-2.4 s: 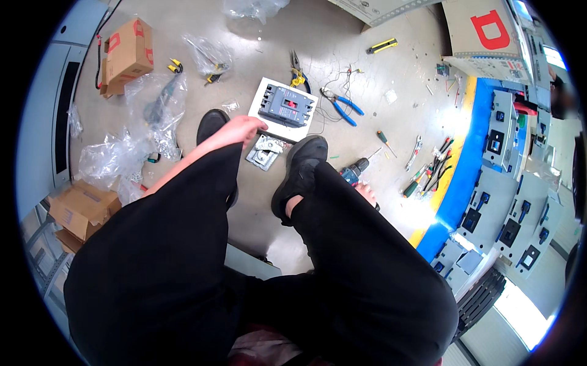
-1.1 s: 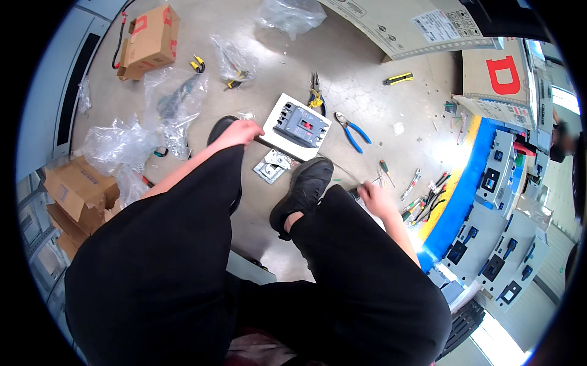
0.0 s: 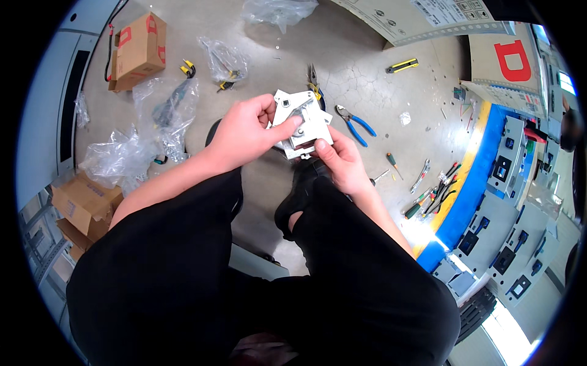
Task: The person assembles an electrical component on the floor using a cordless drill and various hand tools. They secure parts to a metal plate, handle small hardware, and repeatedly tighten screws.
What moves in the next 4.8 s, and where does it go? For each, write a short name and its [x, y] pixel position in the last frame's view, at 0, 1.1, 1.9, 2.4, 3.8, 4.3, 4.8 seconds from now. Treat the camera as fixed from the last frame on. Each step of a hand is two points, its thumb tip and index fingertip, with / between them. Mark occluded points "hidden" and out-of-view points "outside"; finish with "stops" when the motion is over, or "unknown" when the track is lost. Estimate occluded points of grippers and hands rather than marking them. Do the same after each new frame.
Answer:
metal breaker handle mechanism: [301, 123] [296, 160] [278, 110] [294, 114] [308, 121] stops
handful of long screws: hidden hidden hidden hidden hidden [241, 133] [281, 154]
left hand: [295, 124]/[274, 122] [282, 178]/[288, 139] [274, 131]/[267, 98] [287, 134]/[283, 104] [287, 132]/[292, 95] [242, 111]/[260, 118] [284, 123]/[308, 129]
right hand: [320, 140]/[301, 129] [311, 160]/[303, 140] [307, 125]/[328, 126] [308, 126]/[321, 122] [312, 145]/[332, 115] [330, 154]/[335, 147] [292, 161]/[290, 146]

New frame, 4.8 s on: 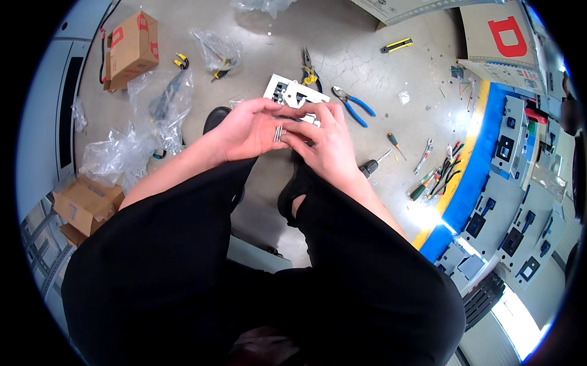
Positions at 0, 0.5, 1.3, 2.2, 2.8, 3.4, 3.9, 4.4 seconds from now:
blue cordless drill: [365, 170] [365, 170] [367, 185] [385, 78] [397, 87] [337, 60] [319, 52] [319, 53]
left hand: [279, 103]/[304, 108] [302, 151]/[304, 157] [260, 80]/[264, 80] [286, 82]/[290, 78] [290, 84]/[293, 81] [282, 92]/[286, 87] stops
right hand: [290, 141]/[287, 126] [304, 157]/[314, 152] [359, 205]/[376, 188] [367, 99]/[371, 88] [377, 108]/[382, 98] [344, 76]/[352, 73] [332, 74]/[340, 69] [332, 72]/[343, 69]

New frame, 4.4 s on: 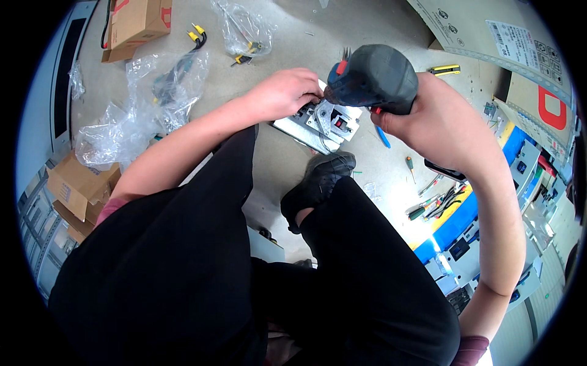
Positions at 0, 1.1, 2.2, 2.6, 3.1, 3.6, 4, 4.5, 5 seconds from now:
blue cordless drill: [376, 82] [368, 100] [366, 105] [370, 107] [365, 116] [374, 93] [413, 120] stops
handful of long screws: hidden hidden hidden hidden hidden hidden [261, 115] [269, 115] [282, 109]
left hand: [314, 99]/[318, 96] [304, 127]/[325, 91] [308, 128]/[328, 91] [307, 129]/[330, 93] [307, 127]/[330, 92] [304, 127]/[322, 86] [257, 120]/[286, 99] [275, 123]/[292, 105] [300, 104]/[302, 101]
right hand: [386, 118]/[397, 112] [388, 129]/[392, 126] [385, 132]/[389, 127] [384, 129]/[390, 125] [387, 130]/[386, 124] [394, 125]/[397, 110] [380, 173]/[389, 155] [375, 179]/[376, 160] [387, 168]/[391, 150]

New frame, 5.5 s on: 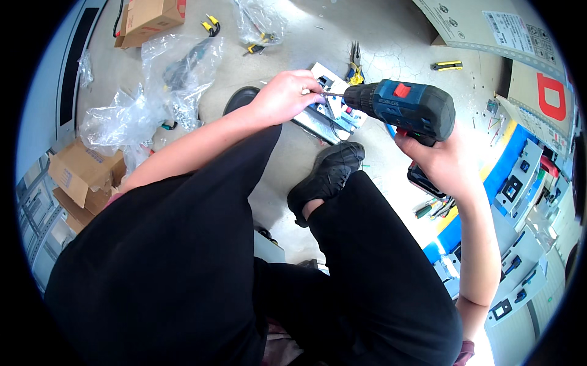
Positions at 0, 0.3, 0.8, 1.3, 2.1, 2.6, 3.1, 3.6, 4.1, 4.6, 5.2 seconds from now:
blue cordless drill: [410, 109] [407, 107] [387, 111] [375, 81] [368, 94] [373, 101] [377, 106] [372, 105] [379, 103] [372, 111] [367, 106]
right hand: [403, 139]/[403, 126] [402, 136]/[402, 122] [399, 142]/[399, 128] [390, 119]/[399, 111] [388, 124]/[395, 116] [391, 134]/[394, 128] [389, 136]/[393, 130] [388, 134]/[392, 127] [392, 136]/[398, 130] [390, 142]/[393, 133] [388, 137]/[389, 128]

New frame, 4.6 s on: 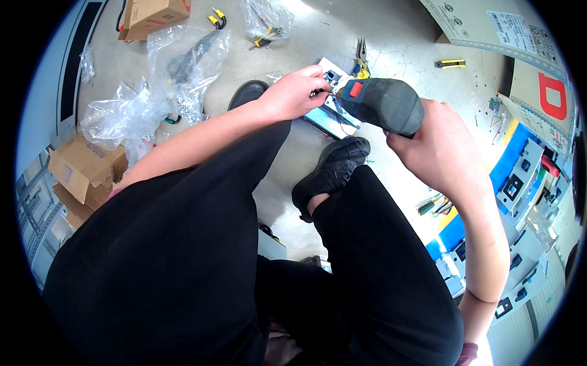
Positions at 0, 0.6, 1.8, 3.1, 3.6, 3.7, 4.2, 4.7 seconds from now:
blue cordless drill: [382, 104] [376, 99] [381, 103] [374, 100] [379, 98] [381, 97] [384, 95] [375, 90]

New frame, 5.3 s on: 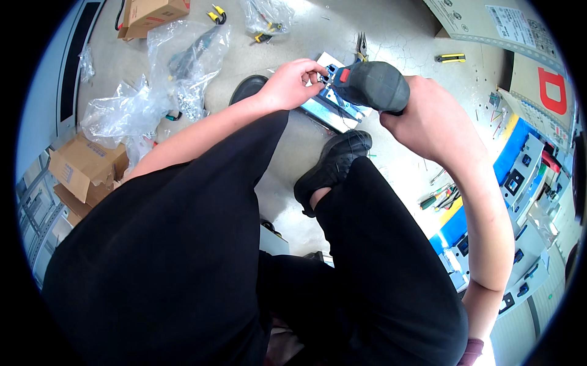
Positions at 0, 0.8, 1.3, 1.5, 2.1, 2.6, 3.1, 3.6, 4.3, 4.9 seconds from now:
blue cordless drill: [371, 87] [460, 124] [389, 156] [386, 159] [435, 158] stops
handful of long screws: hidden hidden [282, 100] [298, 112] [329, 141] [333, 137] [373, 111] [375, 117] [378, 127] [362, 136]
left hand: [320, 88]/[325, 75] [290, 81]/[299, 70] [293, 90]/[302, 82] [306, 104]/[316, 97] [329, 135]/[340, 129] [326, 135]/[341, 135] [357, 109]/[337, 71] [355, 109]/[333, 73] [382, 120]/[384, 101] [361, 139]/[361, 132]
right hand: [396, 113]/[399, 109] [429, 138]/[432, 125] [384, 168]/[403, 153] [383, 168]/[401, 157] [331, 156]/[333, 146] [338, 155]/[342, 145] [378, 113]/[373, 108] [366, 103]/[366, 107] [387, 123]/[380, 107] [370, 136]/[364, 119]

